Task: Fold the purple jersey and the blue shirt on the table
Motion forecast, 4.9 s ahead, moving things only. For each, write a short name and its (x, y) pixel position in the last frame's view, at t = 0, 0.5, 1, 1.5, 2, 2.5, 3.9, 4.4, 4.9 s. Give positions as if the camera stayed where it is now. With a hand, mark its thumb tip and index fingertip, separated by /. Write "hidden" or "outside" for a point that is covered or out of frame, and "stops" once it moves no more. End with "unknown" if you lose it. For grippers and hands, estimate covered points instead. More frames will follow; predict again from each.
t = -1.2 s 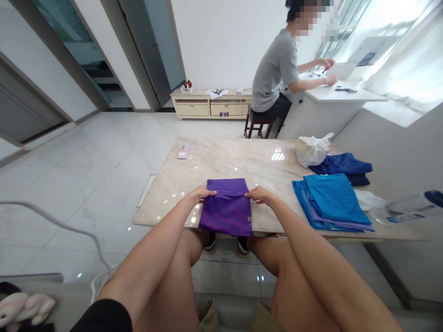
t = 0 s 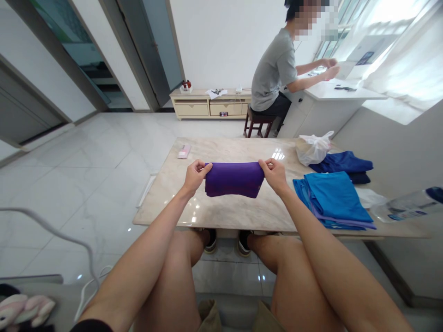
purple jersey: (234, 179) (230, 203) (229, 203) (229, 202) (231, 203) (332, 210) (332, 189) (328, 187) (302, 164)
left hand: (214, 165)/(205, 169) (207, 197)/(205, 196) (208, 198)/(208, 200) (209, 196)/(208, 197) (215, 182)/(217, 184) (240, 186)/(240, 186) (255, 184)/(251, 185) (256, 184)/(251, 186) (246, 174)/(246, 176)
right hand: (257, 160)/(261, 168) (257, 191)/(259, 190) (240, 194)/(248, 196) (239, 192)/(244, 193) (238, 189)/(243, 191) (336, 192)/(341, 192) (322, 200)/(325, 189) (323, 195)/(326, 193) (315, 153)/(310, 155)

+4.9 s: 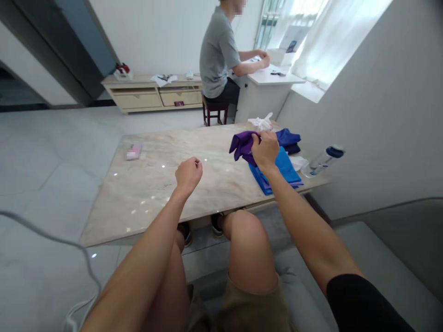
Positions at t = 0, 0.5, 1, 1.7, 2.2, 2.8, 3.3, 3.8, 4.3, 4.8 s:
purple jersey: (244, 146) (165, 175) (181, 161) (195, 166) (196, 167) (197, 170) (196, 177) stops
right hand: (252, 135)/(250, 137) (169, 166)/(170, 175) (186, 154)/(189, 161) (200, 159)/(201, 165) (202, 158)/(202, 162) (202, 158)/(201, 160) (201, 157)/(202, 160) (205, 157)/(204, 160) stops

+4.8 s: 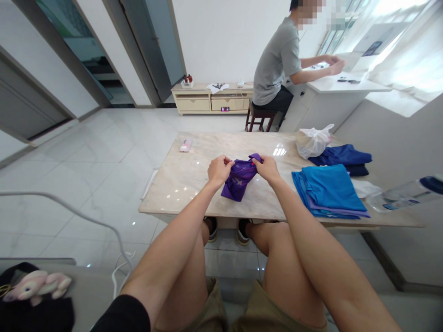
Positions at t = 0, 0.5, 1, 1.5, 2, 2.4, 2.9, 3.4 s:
purple jersey: (239, 177) (240, 177) (239, 176) (229, 154) (232, 168) (231, 176) (237, 181) (243, 195)
left hand: (233, 163)/(232, 165) (233, 163)/(231, 165) (226, 160)/(226, 162) (203, 155)/(203, 155) (199, 155)/(199, 155) (202, 156)/(202, 156) (221, 200)/(217, 191) (230, 189)/(229, 187)
right hand: (253, 159)/(251, 163) (253, 159)/(252, 164) (255, 160)/(254, 163) (262, 167)/(262, 170) (255, 194)/(261, 196) (250, 185)/(249, 184) (247, 185)/(247, 180) (251, 190)/(252, 182)

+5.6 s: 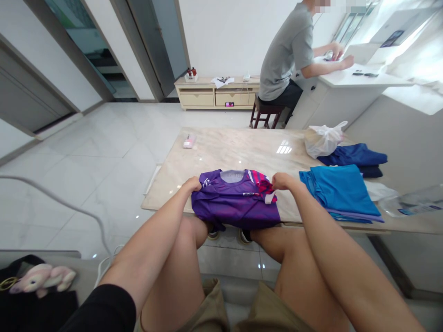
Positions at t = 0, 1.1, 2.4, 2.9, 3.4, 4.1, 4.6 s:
purple jersey: (235, 200) (236, 204) (244, 193) (241, 185) (233, 204) (239, 218) (234, 204)
left hand: (209, 177)/(205, 177) (215, 186)/(213, 187) (202, 168)/(207, 164) (181, 153)/(185, 151) (136, 188)/(150, 168) (138, 205)/(154, 190) (142, 190)/(150, 188)
right hand: (269, 192)/(272, 189) (255, 191)/(261, 186) (283, 159)/(283, 157) (318, 149)/(316, 145) (352, 170)/(339, 158) (342, 190)/(336, 195) (330, 195)/(323, 194)

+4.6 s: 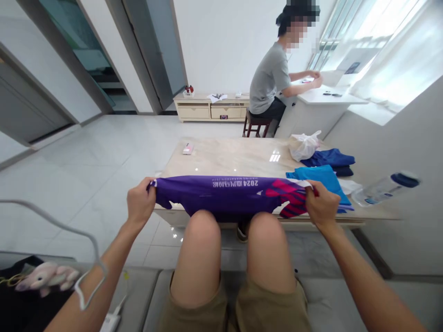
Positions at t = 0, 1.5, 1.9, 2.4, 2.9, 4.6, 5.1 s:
purple jersey: (230, 195) (232, 187) (231, 184) (232, 189) (233, 189) stops
left hand: (154, 185)/(159, 184) (215, 168)/(211, 162) (208, 191)/(204, 182) (211, 180)/(208, 180) (223, 192)/(220, 184) (227, 192)/(224, 190) (230, 193)/(226, 190)
right hand: (304, 184)/(300, 185) (246, 166)/(250, 161) (247, 190)/(251, 181) (256, 180)/(258, 178) (246, 186)/(246, 179) (273, 179)/(277, 183) (280, 175)/(289, 174)

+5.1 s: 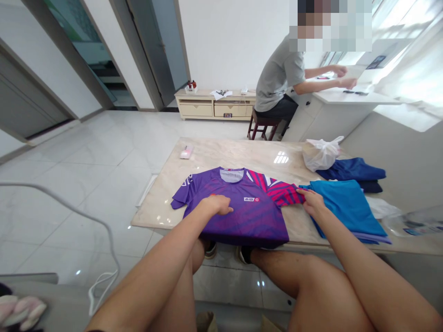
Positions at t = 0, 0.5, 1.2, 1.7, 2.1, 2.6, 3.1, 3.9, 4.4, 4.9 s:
left hand: (232, 211)/(227, 205) (232, 211)/(227, 206) (200, 200)/(198, 189) (184, 200)/(185, 194) unknown
right hand: (292, 187)/(303, 186) (302, 188)/(302, 189) (304, 198)/(305, 202) (306, 198)/(307, 202) (306, 198)/(307, 202) (307, 199)/(308, 203) (307, 200)/(307, 203) (309, 192)/(312, 197) (258, 177)/(257, 185) (262, 192)/(257, 191)

